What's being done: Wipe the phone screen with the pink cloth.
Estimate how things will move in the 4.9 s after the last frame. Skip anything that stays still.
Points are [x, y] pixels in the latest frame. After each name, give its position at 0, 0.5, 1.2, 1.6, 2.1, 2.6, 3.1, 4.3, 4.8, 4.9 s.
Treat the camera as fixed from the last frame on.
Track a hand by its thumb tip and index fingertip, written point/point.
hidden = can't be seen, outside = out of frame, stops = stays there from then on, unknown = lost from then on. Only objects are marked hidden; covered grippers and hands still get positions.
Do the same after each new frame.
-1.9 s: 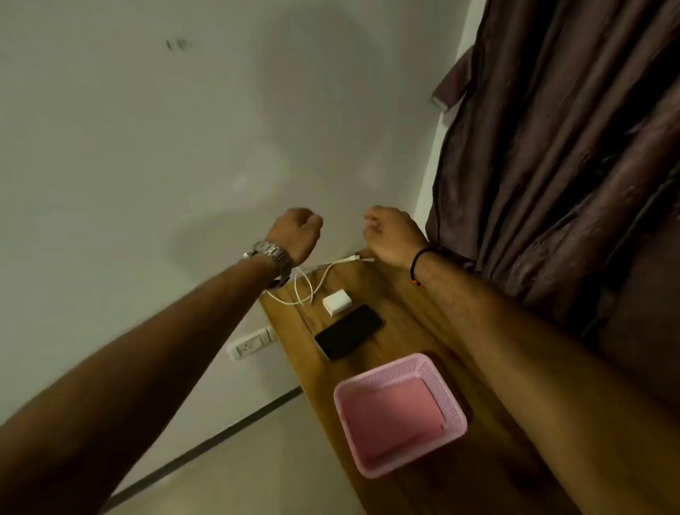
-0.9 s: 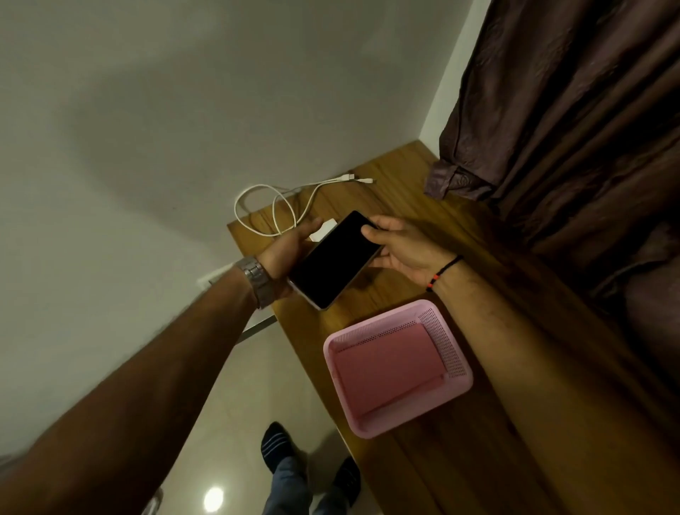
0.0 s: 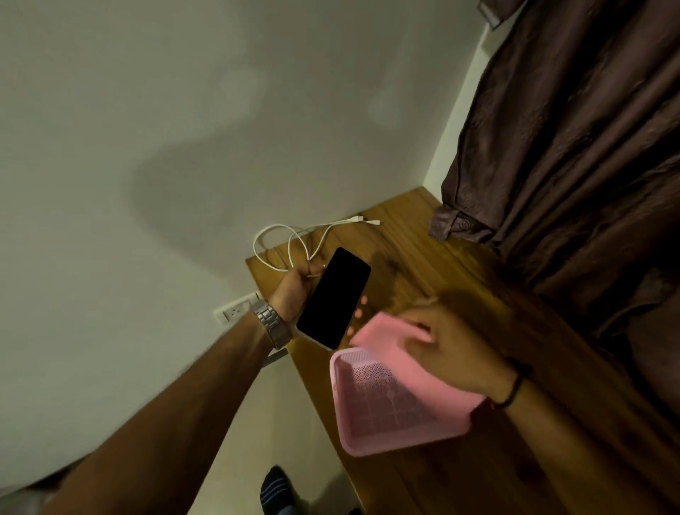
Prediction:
black smartphone: [334, 298] [377, 249] [377, 247] [341, 306] [344, 303] [359, 250] [342, 270] [376, 241] [339, 301] [371, 249]
pink cloth: [409, 363] [374, 292] [379, 282] [390, 254] [377, 259] [374, 297] [423, 258] [365, 266] [378, 261] [364, 277]
left hand: [322, 270]/[359, 282] [351, 252]/[361, 271] [348, 252]/[357, 274] [347, 251]/[367, 269] [349, 242]/[355, 255] [338, 241]/[344, 254] [334, 244]/[348, 258] [341, 246]/[346, 257] [344, 245]/[353, 260] [338, 249]/[340, 258]
right hand: [406, 338]/[406, 341] [369, 329]/[330, 301] [372, 333]/[333, 293] [386, 296]/[356, 261] [366, 292]/[341, 255] [374, 337]/[332, 312] [410, 291]/[381, 260] [351, 304]/[332, 268] [366, 292]/[346, 257] [354, 309]/[336, 274]

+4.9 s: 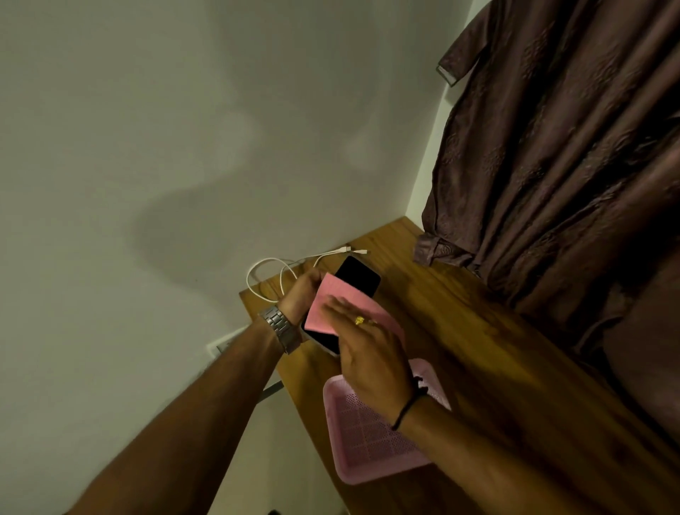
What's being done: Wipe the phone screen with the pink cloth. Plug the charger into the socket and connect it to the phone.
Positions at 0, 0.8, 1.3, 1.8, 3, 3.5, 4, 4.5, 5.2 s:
black smartphone: [357, 277] [339, 326] [330, 349] hidden [334, 341] stops
pink cloth: [351, 304] [411, 324] [386, 309] [354, 324] [363, 378] stops
white charger adapter: hidden [329, 294] [329, 294] [329, 294] [329, 294] [309, 285] [289, 275] [255, 234] [255, 191]
white charging cable: [283, 270] [283, 270] [283, 270] [283, 270] [283, 270] [283, 270] [288, 263] [280, 249] [258, 277]
left hand: [326, 278]/[328, 287] [345, 321]/[342, 312] [340, 333]/[338, 318] [323, 344]/[329, 355] [320, 368]/[313, 377] [339, 296]/[332, 284] [295, 255]/[300, 275] [255, 227]/[264, 235] [255, 181]/[264, 193]
right hand: [343, 335]/[324, 302] [429, 288]/[421, 279] [405, 311]/[409, 301] [377, 328]/[380, 322] [387, 333]/[401, 341] [364, 279]/[366, 284] [340, 247]/[349, 248] [331, 221]/[335, 217] [273, 203]/[269, 194]

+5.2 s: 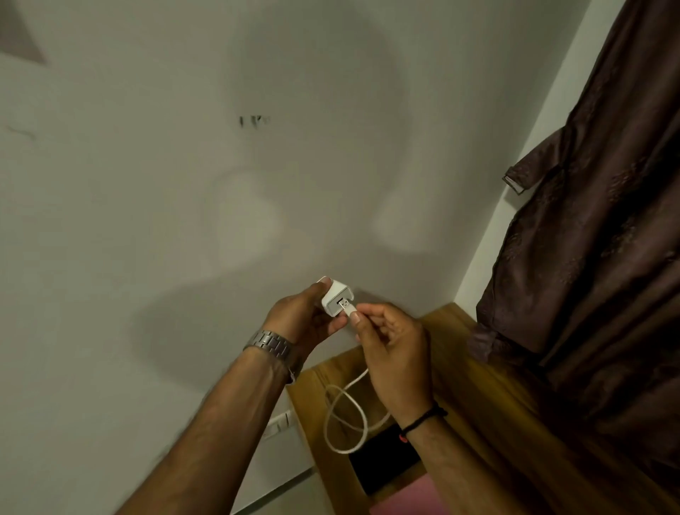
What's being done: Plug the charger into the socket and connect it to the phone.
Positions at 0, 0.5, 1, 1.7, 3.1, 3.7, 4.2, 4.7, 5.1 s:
white charger adapter: [337, 297] [333, 292] [309, 312] [243, 468] [265, 445] [265, 443] [265, 446] [254, 444] [264, 451]
white charging cable: [351, 409] [360, 424] [322, 424] [347, 432] [342, 493] [338, 474] [281, 503] [276, 507] outside
left hand: [332, 284]/[337, 292] [336, 282]/[341, 288] [314, 307]/[309, 313] [241, 477]/[241, 478] [264, 455]/[264, 454] [263, 452]/[262, 449] outside outside [266, 503]/[281, 495]
right hand: [357, 314]/[354, 305] [356, 314]/[352, 308] [337, 313]/[333, 306] [255, 474]/[244, 480] [276, 451]/[269, 454] [271, 452]/[266, 446] [271, 456]/[266, 454] [254, 457]/[248, 463] [293, 485]/[301, 472]

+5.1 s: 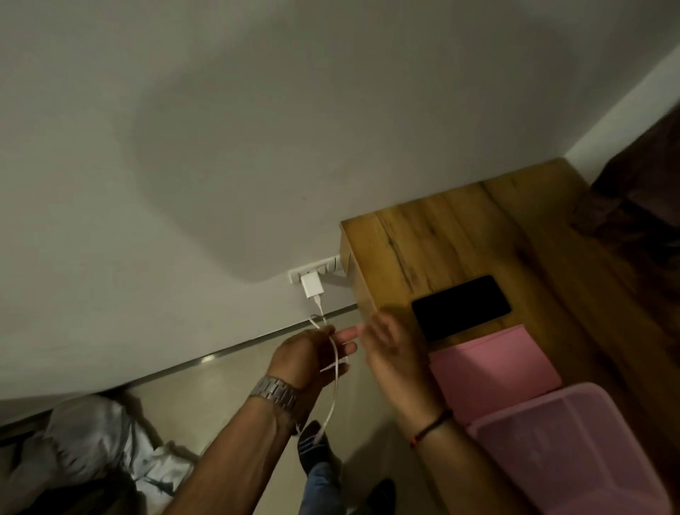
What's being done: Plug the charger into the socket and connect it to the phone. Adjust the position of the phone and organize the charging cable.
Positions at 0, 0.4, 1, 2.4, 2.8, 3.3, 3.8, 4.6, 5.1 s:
black smartphone: [461, 308] [461, 308] [476, 299] [409, 204] [416, 205] [436, 259] [432, 252] [429, 244] [443, 240]
white charging cable: [334, 356] [376, 317] [436, 361] [366, 331] [365, 327] [343, 337] [326, 337] [328, 341] [330, 344]
left hand: [325, 332]/[340, 328] [361, 298]/[360, 333] [465, 299]/[461, 276] [411, 184]/[401, 198] [421, 185]/[410, 199] [452, 232]/[439, 258] [419, 287]/[397, 243] [424, 275]/[403, 229] [448, 267]/[421, 232]
right hand: [358, 322]/[364, 312] [389, 344]/[387, 329] [484, 329]/[474, 320] [435, 260]/[421, 265] [429, 260]/[411, 273] [491, 222]/[479, 216] [468, 248]/[467, 244] [461, 235]/[467, 232] [457, 233]/[464, 233]

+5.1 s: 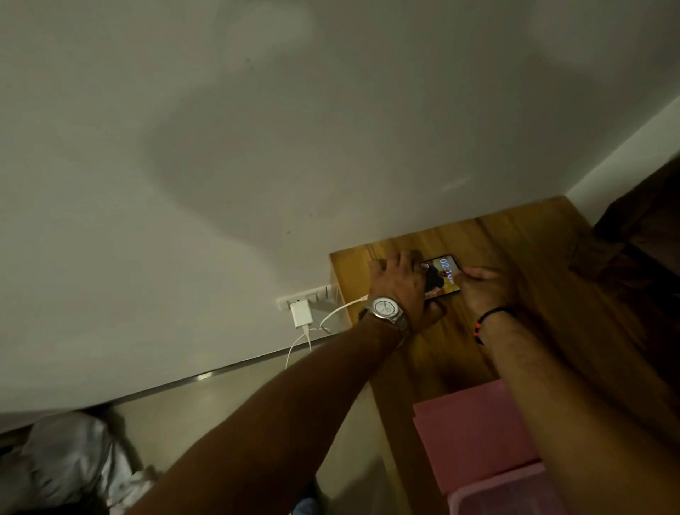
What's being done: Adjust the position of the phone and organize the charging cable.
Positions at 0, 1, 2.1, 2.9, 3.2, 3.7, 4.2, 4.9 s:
black smartphone: [436, 278] [419, 283] stops
white charging cable: [322, 325] [322, 325] [322, 325] [330, 327] [330, 327] [328, 327] [330, 310] [330, 310]
left hand: [439, 308]/[412, 269] [397, 316]/[367, 272] [338, 297]/[330, 293] [305, 341]/[307, 341] [308, 340]/[311, 335] [304, 339]/[310, 336] [271, 324]/[288, 330] [276, 315]/[286, 314]
right hand: [451, 271]/[459, 270] [461, 275]/[467, 271] [465, 274]/[466, 273] [310, 340]/[309, 340] [310, 337]/[307, 338] [307, 338]/[302, 340] [319, 299]/[311, 301] [322, 300]/[313, 300]

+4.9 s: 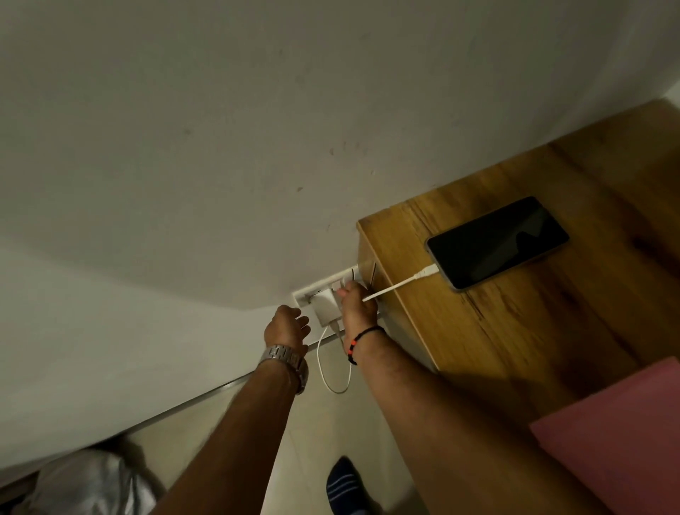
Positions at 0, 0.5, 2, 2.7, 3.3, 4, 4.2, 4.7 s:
black smartphone: [497, 242] [497, 242] [497, 242] [527, 220] [557, 211] [513, 224] [512, 223] [548, 205]
white charging cable: [365, 299] [365, 299] [378, 403] [386, 400] [410, 274] [380, 272] stops
left hand: [294, 315]/[306, 311] [296, 314]/[307, 311] [428, 271]/[418, 262] [480, 235]/[461, 235] [433, 268]/[420, 257] [380, 279]/[378, 279] [377, 279]/[375, 277] [378, 287]/[375, 276]
right hand: [349, 286]/[336, 288] [343, 292]/[337, 296] [586, 240]/[564, 223] [606, 221]/[581, 208] [571, 218]/[573, 186] [500, 257]/[463, 190] [502, 257]/[466, 183] [537, 241]/[518, 161]

